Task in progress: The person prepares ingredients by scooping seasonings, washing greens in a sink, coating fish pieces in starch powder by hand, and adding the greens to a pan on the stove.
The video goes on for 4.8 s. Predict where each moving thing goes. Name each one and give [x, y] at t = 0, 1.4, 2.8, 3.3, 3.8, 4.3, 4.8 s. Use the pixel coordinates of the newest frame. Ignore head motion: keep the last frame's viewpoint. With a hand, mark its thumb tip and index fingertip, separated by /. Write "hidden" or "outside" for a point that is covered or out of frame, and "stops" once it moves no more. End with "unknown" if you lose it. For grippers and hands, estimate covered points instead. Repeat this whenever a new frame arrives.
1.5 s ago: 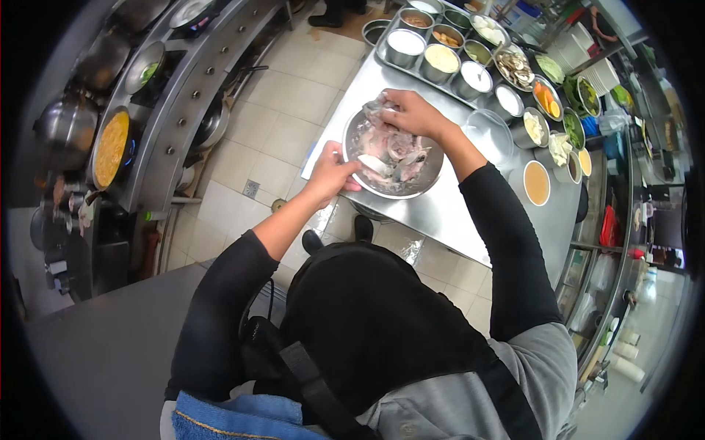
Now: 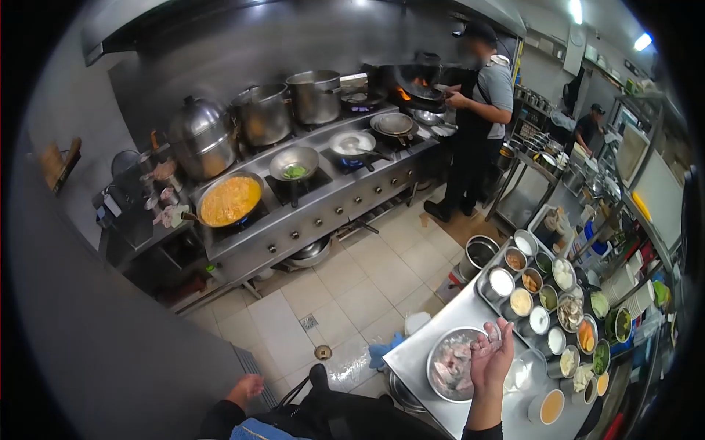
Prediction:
left hand: [262, 376]/[262, 377] [271, 271]/[273, 262] [169, 227]/[167, 227] [149, 218]/[148, 216] [130, 205]/[126, 211] [114, 201]/[117, 201] [114, 184]/[117, 185]
right hand: [514, 324]/[500, 320] [479, 270]/[463, 258] [348, 144]/[341, 148] [257, 134]/[248, 140] [182, 145]/[179, 148] [117, 198]/[117, 201] [124, 208]/[126, 208]

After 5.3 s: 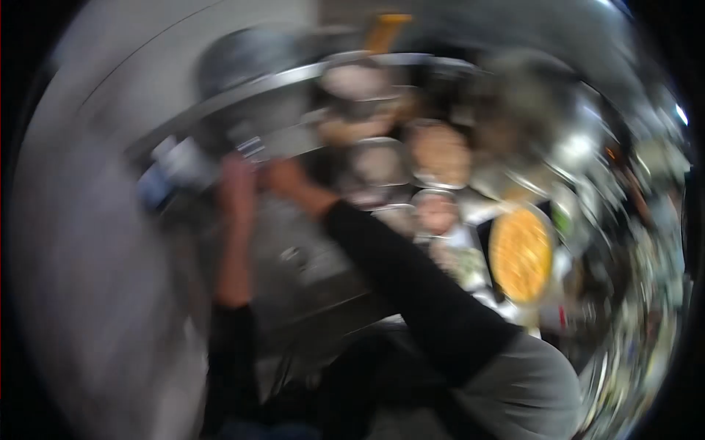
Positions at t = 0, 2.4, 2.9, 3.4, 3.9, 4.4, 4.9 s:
light blue cloth: [543, 379] [543, 379] [543, 379] [543, 379] [555, 373] [566, 373] hidden

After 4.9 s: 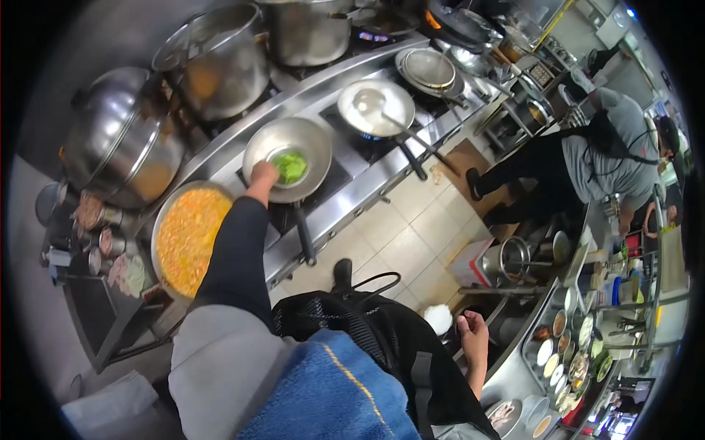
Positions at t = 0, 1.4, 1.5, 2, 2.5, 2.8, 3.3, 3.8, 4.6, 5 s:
small steel bowl: [287, 167] [375, 70] [380, 69] [366, 72] [366, 81] [339, 89] [350, 97] [355, 117] [356, 423] outside
leafy greens: [290, 167] [375, 110] [375, 110] [375, 110] [375, 110] [375, 110] [375, 110] [375, 110] hidden hidden
long-handled steel ladle: [410, 134] [435, 117] [434, 117] [434, 116] [446, 118] [436, 124] [417, 125] [422, 128] hidden hidden
left hand: [272, 168]/[268, 169] [366, 76]/[363, 73] [366, 73]/[363, 70] [354, 81]/[349, 79] [353, 85]/[348, 84] [327, 98]/[321, 99] [340, 111]/[335, 113] [343, 130]/[337, 133] [377, 418]/[379, 419] outside
right hand: [462, 318]/[464, 316] [470, 156]/[468, 139] [468, 155]/[466, 137] [472, 156]/[468, 138] [472, 156]/[470, 141] [452, 146]/[450, 134] [436, 138]/[436, 130] [400, 106]/[402, 110] [329, 317]/[327, 312] [322, 345]/[322, 342]

